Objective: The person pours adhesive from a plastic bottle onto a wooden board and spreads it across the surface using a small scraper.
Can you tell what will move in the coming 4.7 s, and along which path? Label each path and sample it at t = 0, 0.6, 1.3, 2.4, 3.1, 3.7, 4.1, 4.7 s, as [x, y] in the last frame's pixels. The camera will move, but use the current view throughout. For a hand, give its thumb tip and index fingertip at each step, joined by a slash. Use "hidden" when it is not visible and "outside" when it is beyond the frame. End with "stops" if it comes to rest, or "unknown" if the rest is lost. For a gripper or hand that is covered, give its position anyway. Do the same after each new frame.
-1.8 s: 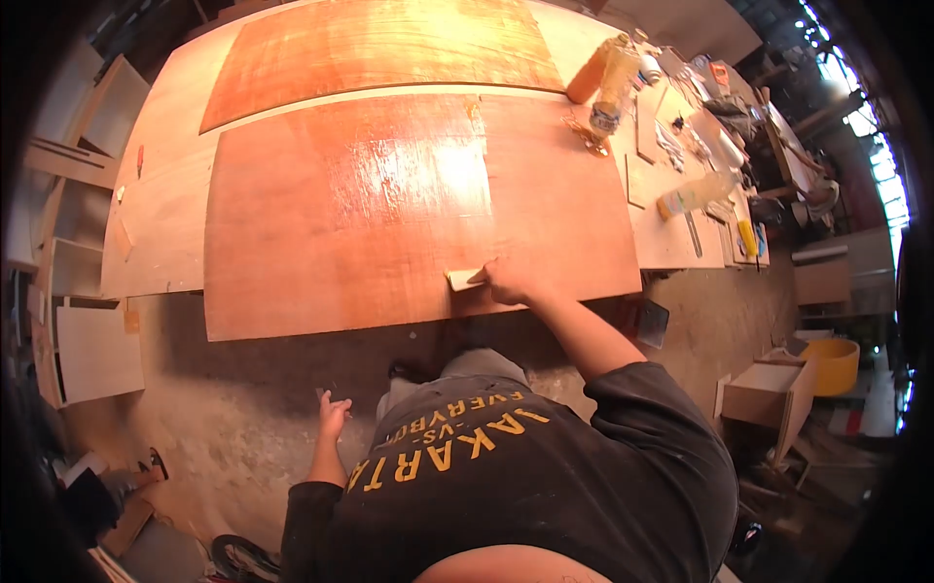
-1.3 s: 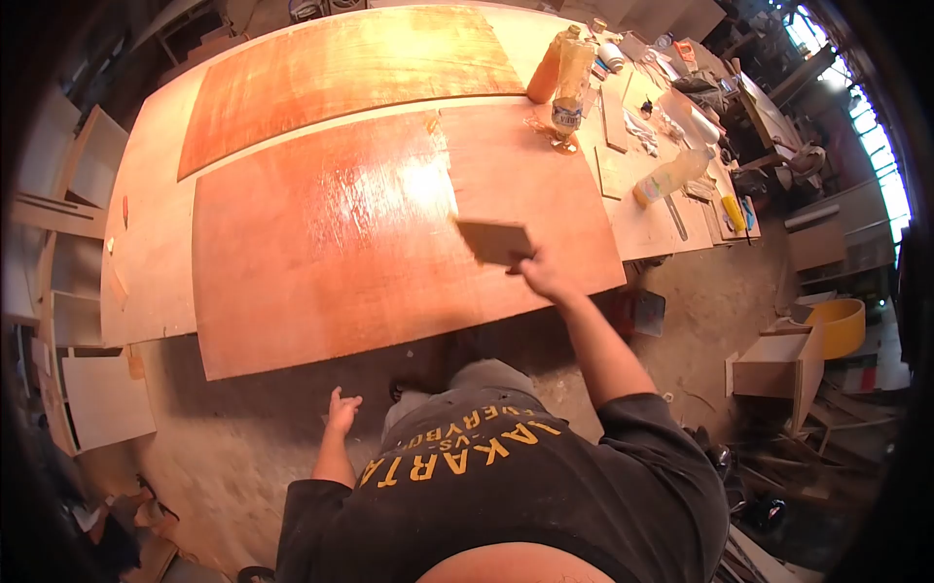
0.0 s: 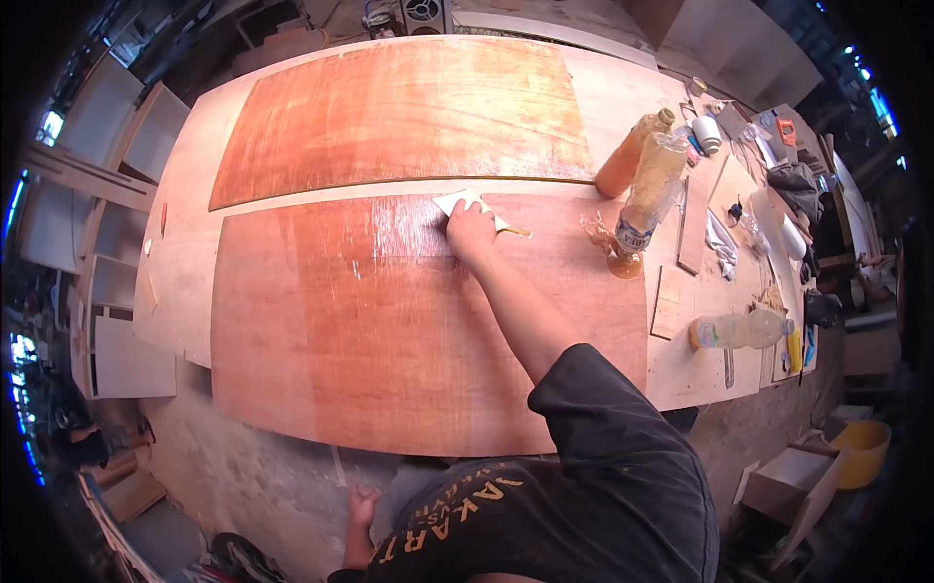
small flat rectangular scraper: [461, 207] [464, 210] [463, 225] [461, 277] [461, 454] [553, 356] [519, 217] [502, 208]
left hand: [376, 493]/[355, 480] [375, 494]/[354, 483] [380, 499]/[357, 487] [386, 498]/[365, 485] [375, 503]/[359, 487] [380, 494]/[361, 477] [407, 497]/[385, 487] [413, 507]/[392, 499]
right hand: [458, 221]/[467, 205] [453, 220]/[459, 213] [472, 242]/[459, 229] [486, 286]/[464, 283] [476, 469]/[466, 453] [562, 376]/[554, 359] [546, 226]/[536, 216] [520, 225]/[508, 210]

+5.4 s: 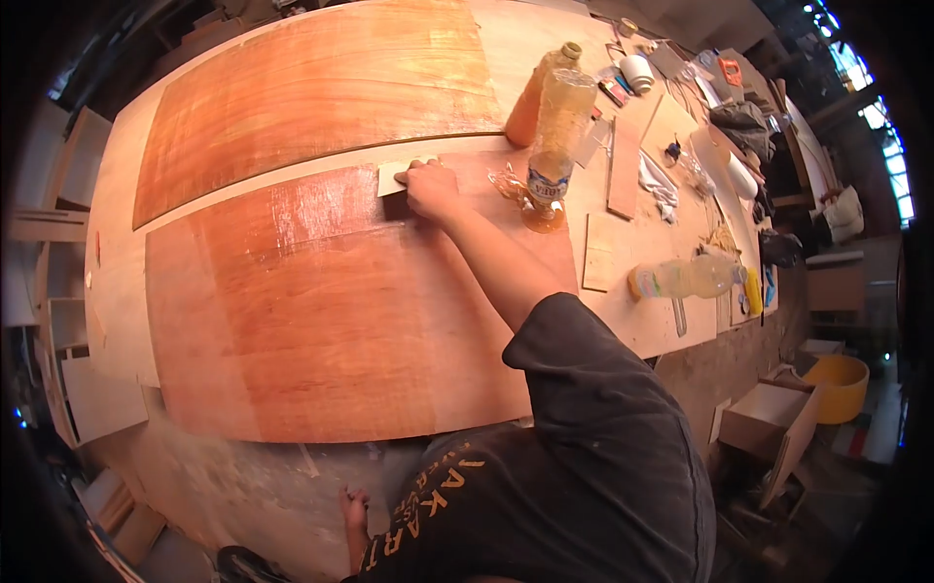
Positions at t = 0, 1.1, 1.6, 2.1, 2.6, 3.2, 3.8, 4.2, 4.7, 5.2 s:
small flat rectangular scraper: [397, 176] [406, 205] [390, 165] [402, 272] [426, 448] [460, 303] [521, 340] [581, 300] [551, 369] [611, 213]
left hand: [363, 492]/[346, 483] [351, 519]/[336, 510] [377, 514]/[363, 509] [367, 505]/[353, 495] [345, 508]/[333, 496] [351, 479]/[336, 464] [409, 475]/[389, 464] [411, 480]/[391, 472] [441, 482]/[431, 486] [593, 178]/[534, 126]
right hand: [416, 188]/[403, 184] [430, 215]/[413, 199] [409, 175]/[399, 174] [429, 268]/[412, 266] [450, 460]/[440, 450] [491, 333]/[472, 307] [535, 358]/[529, 348] [605, 324]/[595, 303] [578, 366]/[563, 359] [623, 229]/[619, 213]

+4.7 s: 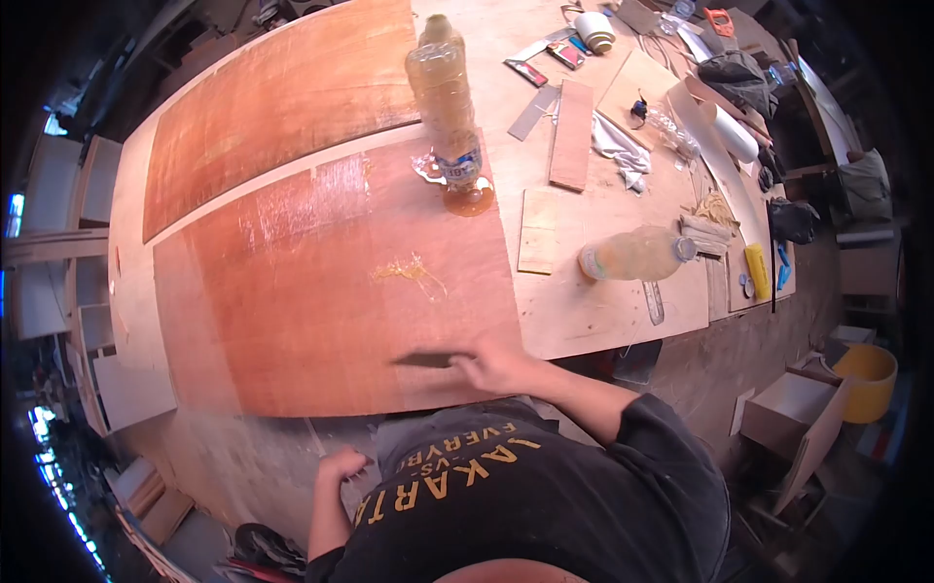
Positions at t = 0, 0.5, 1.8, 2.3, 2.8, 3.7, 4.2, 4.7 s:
small flat rectangular scraper: [429, 359] [522, 186] [494, 174] [470, 180] [397, 202] [436, 258] [449, 250] [453, 250]
clear plastic adhesive bottle with blue label: [447, 117] [445, 111] [442, 112] [392, 112] [309, 147] [442, 98] [450, 101] [452, 105]
left hand: [369, 459]/[365, 463] [470, 151]/[399, 112] [472, 126]/[425, 100] [431, 132]/[379, 104] [348, 163]/[292, 141] [477, 123]/[410, 83] [484, 121]/[417, 90] [485, 124]/[417, 90]
right hand: [461, 358]/[446, 349] [536, 202]/[535, 185] [511, 187]/[499, 175] [476, 201]/[480, 193] [412, 219]/[406, 205] [435, 294]/[419, 280] [445, 286]/[428, 270] [456, 280]/[437, 262]

